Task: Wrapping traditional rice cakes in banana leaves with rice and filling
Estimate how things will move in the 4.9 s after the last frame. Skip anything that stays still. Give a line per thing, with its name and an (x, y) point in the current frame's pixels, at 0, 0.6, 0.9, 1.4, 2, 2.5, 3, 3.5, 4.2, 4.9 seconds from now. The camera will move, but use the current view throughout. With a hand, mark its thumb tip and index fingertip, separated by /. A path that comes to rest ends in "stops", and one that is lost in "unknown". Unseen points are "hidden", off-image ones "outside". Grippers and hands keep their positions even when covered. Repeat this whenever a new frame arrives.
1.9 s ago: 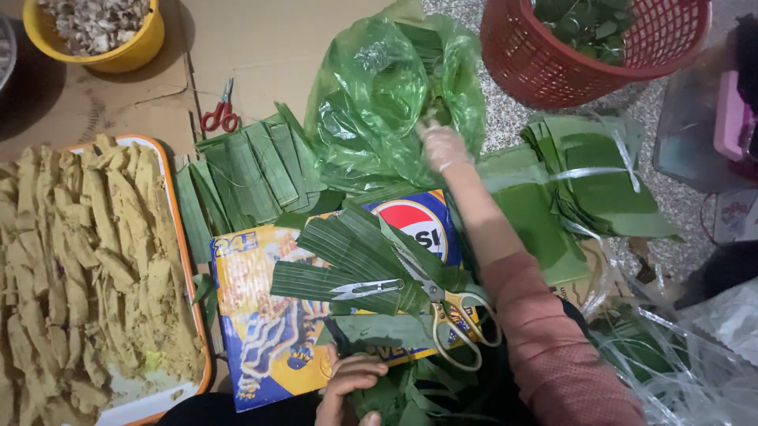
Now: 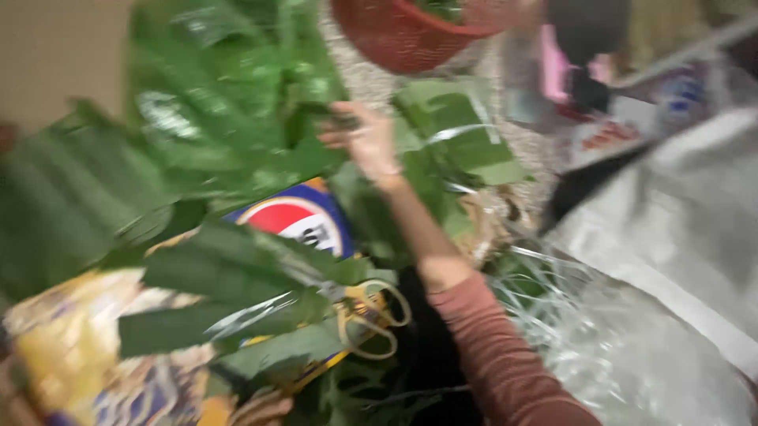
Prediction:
banana leaf strip: hidden (315, 108) (310, 106) (304, 112) outside outside outside outside outside (240, 425)
wide banana leaf strip: hidden hidden hidden hidden (250, 109) (250, 109) (250, 109) (250, 109) (273, 97) (268, 105)
left hand: outside outside outside outside outside outside outside outside outside/(255, 405) outside/(254, 402)
right hand: (333, 121)/(337, 102) (320, 136)/(329, 137) (319, 141)/(325, 148) (335, 135)/(327, 125) outside outside outside (285, 137)/(287, 134) (295, 130)/(298, 124) (278, 137)/(302, 113)

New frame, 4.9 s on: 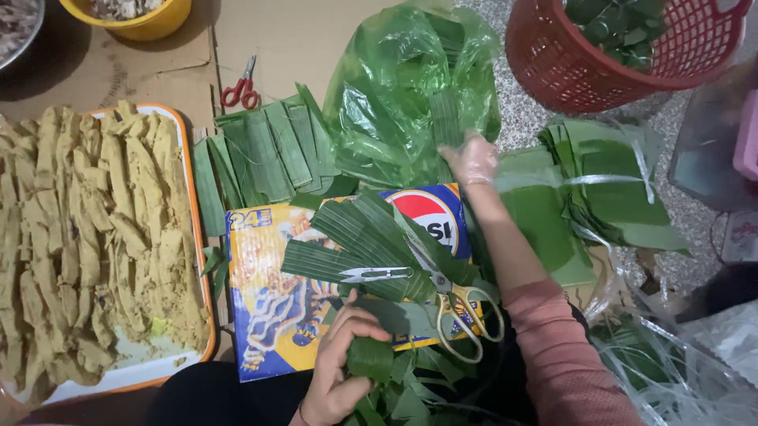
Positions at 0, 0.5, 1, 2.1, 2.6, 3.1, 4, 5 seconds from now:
wide banana leaf strip: (447, 123) (444, 128) (440, 140) (439, 137) (439, 143) (364, 341) (355, 349) (348, 355)
thin pale leaf sliver: hidden hidden hidden (430, 128) (432, 136) (415, 161) stops
left hand: (367, 386)/(384, 344) (367, 386)/(383, 346) (369, 385)/(384, 344) (369, 385)/(385, 345) (367, 387)/(383, 345) (356, 374)/(375, 329) (347, 384)/(373, 341) (381, 364)/(363, 336)
right hand: (443, 151)/(470, 136) (447, 157)/(467, 146) (444, 146)/(446, 147) (432, 158)/(437, 156) (445, 156)/(443, 158) (419, 357)/(401, 334) (375, 403)/(355, 351) (363, 366)/(348, 334)

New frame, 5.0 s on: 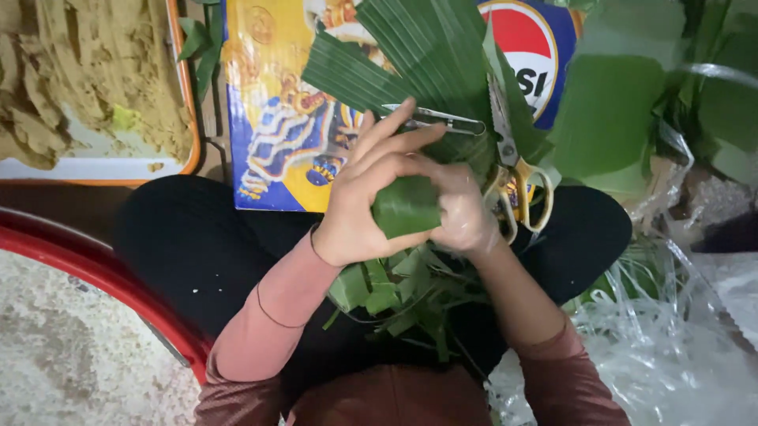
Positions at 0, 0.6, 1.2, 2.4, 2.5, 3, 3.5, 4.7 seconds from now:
banana-leaf-wrapped rice cake: (407, 206) (427, 199) (437, 196) (455, 195) (443, 187) (460, 185) (428, 180) (453, 202)
wide banana leaf strip: (407, 204) (427, 199) (437, 196) (455, 195) (443, 187) (460, 185) (428, 180) hidden
white plastic tying string: hidden hidden hidden (435, 164) (436, 149) hidden hidden (458, 197)
left hand: (442, 224)/(430, 185) (431, 214)/(435, 176) (444, 210)/(437, 171) (429, 210)/(445, 164) (432, 205)/(434, 155) (450, 203)/(448, 170) (446, 195)/(420, 162) (447, 226)/(446, 211)
right hand: (400, 217)/(392, 175) (451, 337)/(451, 333) (419, 343)/(408, 339) (457, 131)/(463, 138) (466, 183)/(470, 171) (450, 258)/(465, 226) (474, 201)/(492, 150) (452, 218)/(443, 206)

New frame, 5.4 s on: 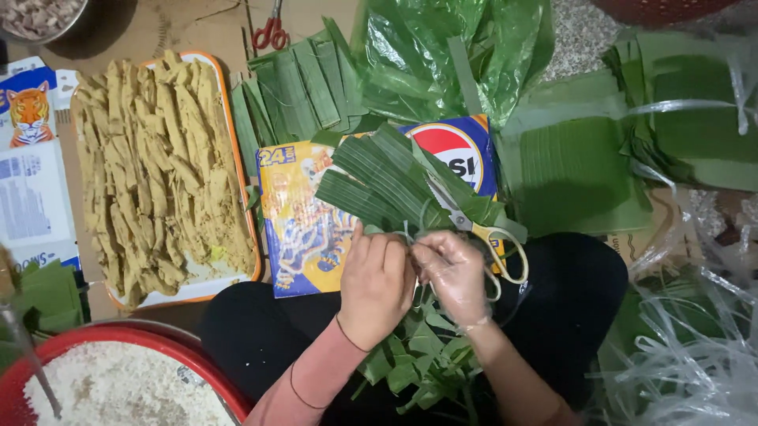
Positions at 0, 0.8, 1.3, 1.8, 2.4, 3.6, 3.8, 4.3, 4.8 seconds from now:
banana-leaf-wrapped rice cake: (405, 238) (416, 239) (417, 237) (414, 231) (407, 244) (403, 236) (402, 237) (402, 227) (391, 226)
white plastic tying string: (407, 237) (413, 237) (416, 240) (411, 231) (413, 247) (406, 218) (398, 226) (410, 229) (400, 225)
left hand: (411, 257)/(402, 254) (416, 252)/(419, 248) (409, 239)/(404, 242) (432, 248)/(432, 241) (396, 246)/(394, 244) (408, 250)/(406, 252) (411, 249)/(407, 252) (413, 251)/(409, 245) (403, 259)/(402, 247)
right hand: (415, 246)/(418, 243) (423, 267)/(415, 266) (449, 255)/(435, 277) (424, 259)/(413, 235) (444, 252)/(428, 244) (414, 248)/(416, 240) (419, 255)/(415, 254) (436, 249)/(429, 252) (431, 252)/(420, 250)

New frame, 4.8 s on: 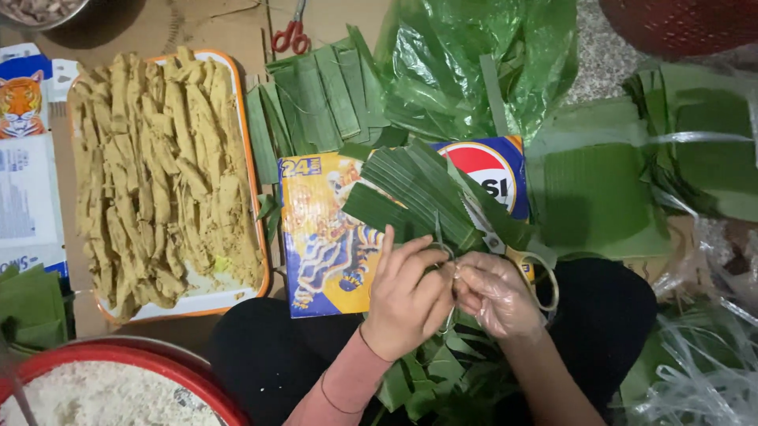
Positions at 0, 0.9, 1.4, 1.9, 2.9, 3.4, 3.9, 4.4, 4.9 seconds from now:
banana-leaf-wrapped rice cake: (441, 248) (434, 253) (398, 262) (406, 260) (450, 238) (401, 240) (381, 245) (400, 243) (382, 245)
white plastic tying string: (443, 246) (452, 256) (430, 252) (440, 244) (430, 239) (416, 247) (411, 255) stops
small metal thread snips: (452, 308) (452, 308) (452, 308) (452, 308) (468, 249) (445, 285) (441, 291) (436, 278) (437, 278)
left hand: (453, 283)/(452, 271) (425, 257)/(421, 252) (414, 248)/(409, 244) (395, 232)/(391, 228) (425, 279)/(413, 200) (415, 284)/(399, 205) (417, 262)/(398, 220) (416, 265)/(395, 220) (413, 263)/(391, 219)
right hand: (469, 273)/(457, 271) (470, 296)/(466, 287) (454, 293)/(451, 289) (482, 288)/(476, 282) (460, 275)/(458, 273) (445, 290)/(446, 278) (434, 296)/(435, 289) (437, 295)/(437, 277) (433, 292)/(439, 283)

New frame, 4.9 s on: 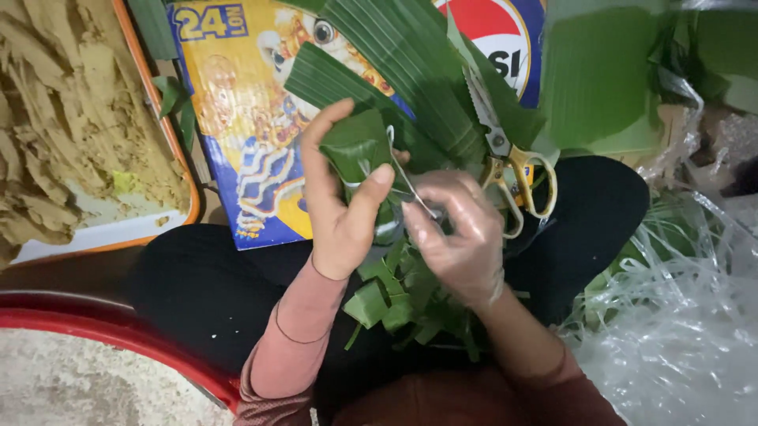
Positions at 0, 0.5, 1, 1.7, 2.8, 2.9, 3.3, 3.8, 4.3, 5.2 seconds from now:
banana-leaf-wrapped rice cake: (360, 156) (352, 166) (348, 160) (350, 168) (144, 196) (570, 231) hidden hidden hidden hidden
white plastic tying string: (377, 163) (382, 165) (376, 155) (358, 157) hidden hidden hidden hidden hidden hidden
small metal thread snips: (411, 189) (412, 193) (413, 188) (404, 184) hidden hidden (454, 219) (454, 219) hidden hidden
dark cloth band: (386, 237) (388, 239) (385, 235) hidden (428, 63) (428, 63) (401, 98) (380, 172) (316, 178) (343, 126)
left hand: (382, 173)/(344, 105) (386, 170)/(351, 104) (386, 160)/(340, 94) (382, 157)/(314, 74) (216, 186)/(89, 88) (338, 236)/(277, 100) (375, 159)/(375, 131) (285, 183)/(289, 177) (83, 26)/(75, 12) (312, 133)/(300, 126)
right hand: (406, 209)/(414, 197) (422, 223)/(429, 223) (405, 207)/(410, 189) (399, 193)/(401, 178) (444, 203)/(414, 127) (424, 246)/(397, 145) (525, 95)/(526, 42) (422, 169)/(416, 173) (393, 244)/(392, 180) (399, 165)/(374, 152)

